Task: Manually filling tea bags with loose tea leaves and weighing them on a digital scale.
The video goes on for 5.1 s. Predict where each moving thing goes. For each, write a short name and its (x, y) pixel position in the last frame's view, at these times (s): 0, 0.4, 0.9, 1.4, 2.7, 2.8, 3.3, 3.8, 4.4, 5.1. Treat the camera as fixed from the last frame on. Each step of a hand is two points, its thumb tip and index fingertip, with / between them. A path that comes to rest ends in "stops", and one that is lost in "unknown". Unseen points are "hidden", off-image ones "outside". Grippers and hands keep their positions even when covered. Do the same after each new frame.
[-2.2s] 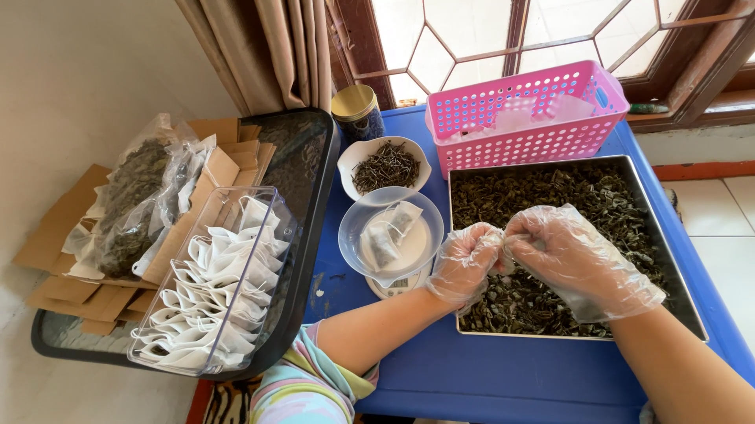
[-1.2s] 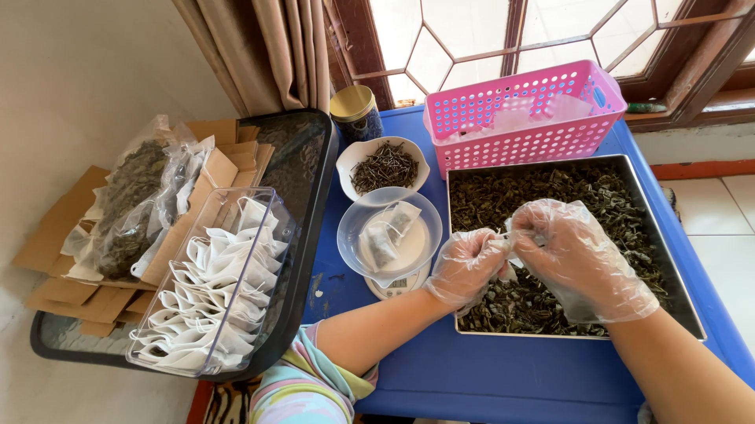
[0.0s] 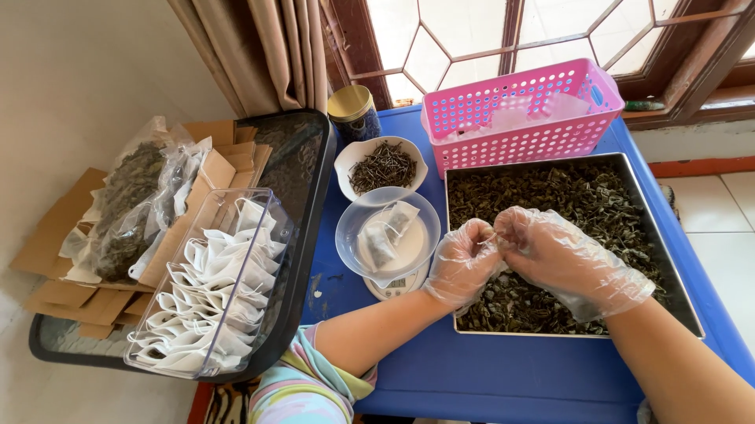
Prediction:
left hand: (496, 238)/(495, 244) (494, 242)/(493, 243) (498, 244)/(499, 246) (499, 243)/(501, 242) (506, 255)/(501, 226) (506, 254)/(501, 236) (509, 244)/(499, 251) (505, 247)/(506, 255) (517, 252)/(528, 244) (519, 269)/(512, 260)
right hand: (493, 243)/(496, 243) (497, 232)/(496, 237) (496, 234)/(494, 235) (497, 230)/(495, 230) (499, 230)/(502, 241) (498, 224)/(504, 238) (525, 213)/(511, 208) (511, 255)/(489, 251) (492, 253)/(476, 238) (482, 269)/(472, 225)

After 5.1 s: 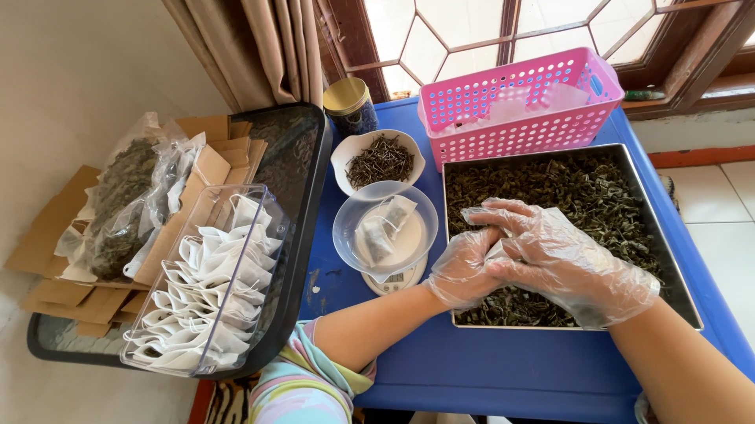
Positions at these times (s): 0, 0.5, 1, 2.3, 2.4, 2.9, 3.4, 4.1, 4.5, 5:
pinch of dried tea leaves: hidden hidden hidden hidden hidden (538, 174) (512, 212) (509, 232) stops
left hand: (516, 261)/(510, 252) (513, 255)/(504, 246) (504, 255)/(502, 243) (508, 259)/(503, 249) (507, 259)/(503, 251) (510, 255)/(503, 250) (499, 255)/(495, 240) (510, 257)/(490, 252) (512, 255)/(492, 255) (511, 257)/(510, 245)
right hand: (480, 262)/(469, 218) (529, 210)/(529, 204) (531, 245)/(517, 234) (588, 179)/(573, 177) (582, 178)/(560, 173) (534, 179)/(532, 173) (528, 222)/(527, 208) (523, 225)/(520, 227) (523, 230)/(518, 223) (511, 233)/(513, 228)

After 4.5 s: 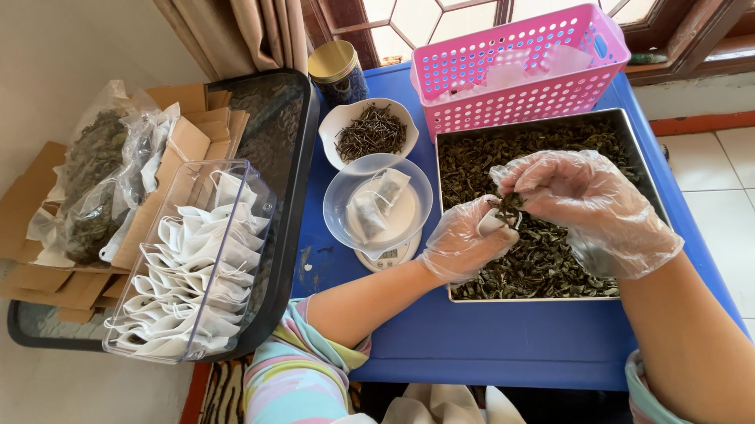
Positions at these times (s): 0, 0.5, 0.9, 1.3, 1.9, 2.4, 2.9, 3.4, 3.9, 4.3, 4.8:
white drawstring tea bag: (491, 221) (493, 221) (491, 220) (490, 216) (496, 191) (493, 212) (492, 219) (491, 221) (483, 213) (489, 215) (490, 222)
pinch of dried tea leaves: hidden hidden hidden hidden hidden hidden hidden hidden (517, 224) (522, 176) (505, 202)
left hand: (514, 230)/(493, 230) (513, 231)/(512, 218) (515, 228)/(512, 217) (506, 231)/(501, 212) (506, 224)/(503, 185) (510, 237)/(513, 192) (503, 230)/(508, 218) (503, 228)/(505, 219) (498, 223)/(494, 222) (507, 224)/(505, 222) (512, 225)/(513, 212)
right hand: (528, 203)/(523, 196) (514, 207)/(516, 201) (507, 204)/(506, 203) (525, 197)/(507, 199) (523, 176)/(516, 173) (505, 209)/(493, 207) (512, 202)/(505, 217) (512, 206)/(481, 206) (510, 243)/(516, 219) (524, 186)/(519, 174) (515, 208)/(501, 197)

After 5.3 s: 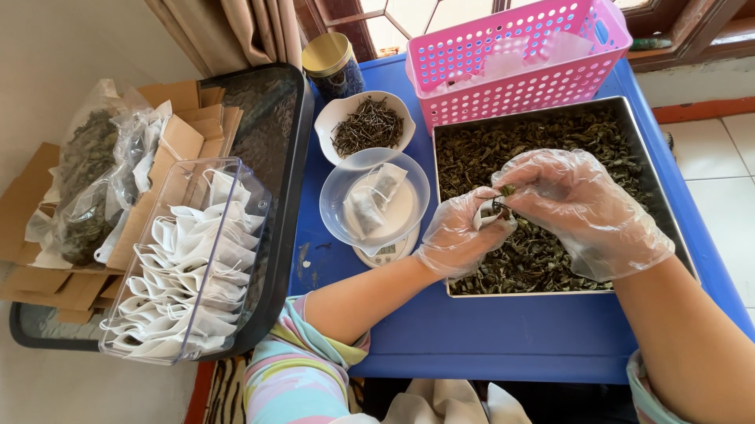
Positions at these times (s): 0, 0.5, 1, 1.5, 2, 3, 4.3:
white drawstring tea bag: (488, 214) (487, 215) (487, 215) (491, 213) (491, 211) (484, 218) (490, 192)
pinch of dried tea leaves: (503, 199) (494, 207) (492, 209) (491, 208) (489, 209) hidden hidden
left hand: (507, 224)/(505, 199) (507, 222)/(513, 195) (503, 225)/(516, 201) (509, 221)/(505, 208) (511, 220)/(508, 217) (502, 225)/(509, 212) (500, 217)/(501, 172)
right hand: (510, 198)/(497, 192) (508, 199)/(494, 193) (507, 207)/(492, 202) (515, 186)/(514, 188) (521, 176)/(515, 171) (496, 206)/(491, 207) (513, 178)/(506, 179)

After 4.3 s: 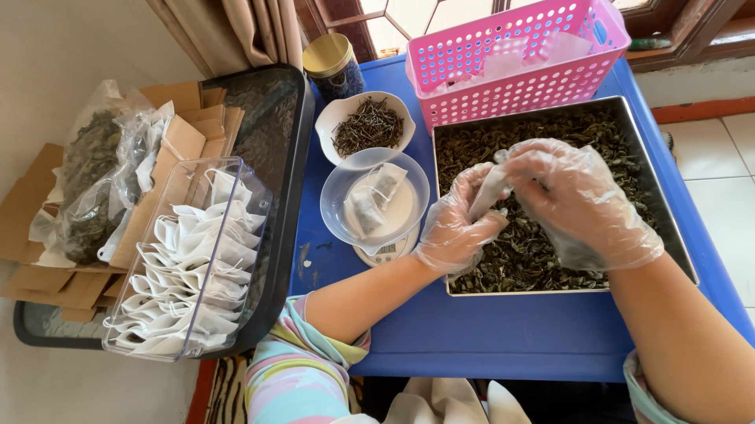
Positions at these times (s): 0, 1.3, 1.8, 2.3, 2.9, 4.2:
white drawstring tea bag: (488, 192) (483, 197) (485, 204) (481, 200) (481, 199) (489, 211)
left hand: (499, 217)/(499, 172) (488, 195)/(494, 181) (497, 194)/(498, 187) (494, 191)/(495, 183) (490, 189)/(491, 181) (498, 225)/(501, 213)
right hand: (510, 178)/(503, 179) (498, 206)/(490, 198) (479, 215)/(471, 200) (488, 200)/(482, 186) (487, 209)/(486, 195) (501, 205)/(498, 210)

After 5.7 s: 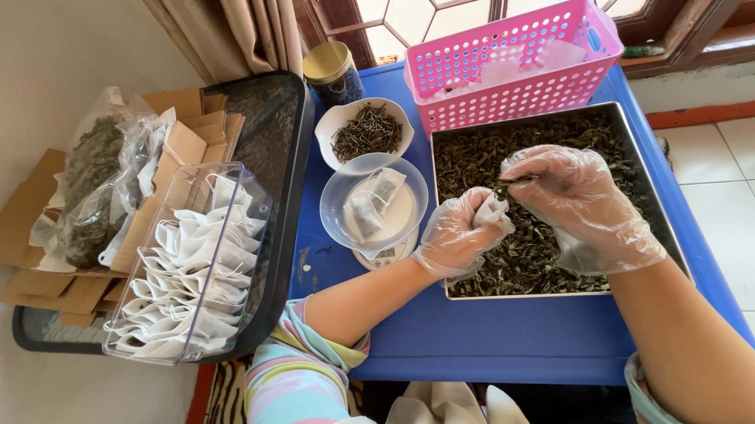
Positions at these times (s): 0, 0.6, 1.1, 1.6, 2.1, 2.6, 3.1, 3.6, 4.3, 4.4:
pinch of dried tea leaves: (516, 180) (503, 190) (492, 198) (492, 201) hidden hidden hidden hidden hidden hidden
left hand: (503, 230)/(493, 216) (504, 225)/(503, 212) (502, 229)/(503, 206) (503, 227)/(509, 210) (500, 222)/(506, 216) (500, 230)/(507, 221) (495, 229)/(507, 212) (497, 214)/(509, 206) (505, 200)/(501, 190) (507, 203)/(502, 198)
right hand: (514, 190)/(505, 180) (516, 189)/(507, 175) (521, 174)/(501, 170) (506, 196)/(500, 196) (503, 188)/(496, 194) (506, 195)/(499, 189) (504, 196)/(496, 202) (496, 201)/(494, 203) (495, 209)/(496, 197) (496, 207)/(500, 194)

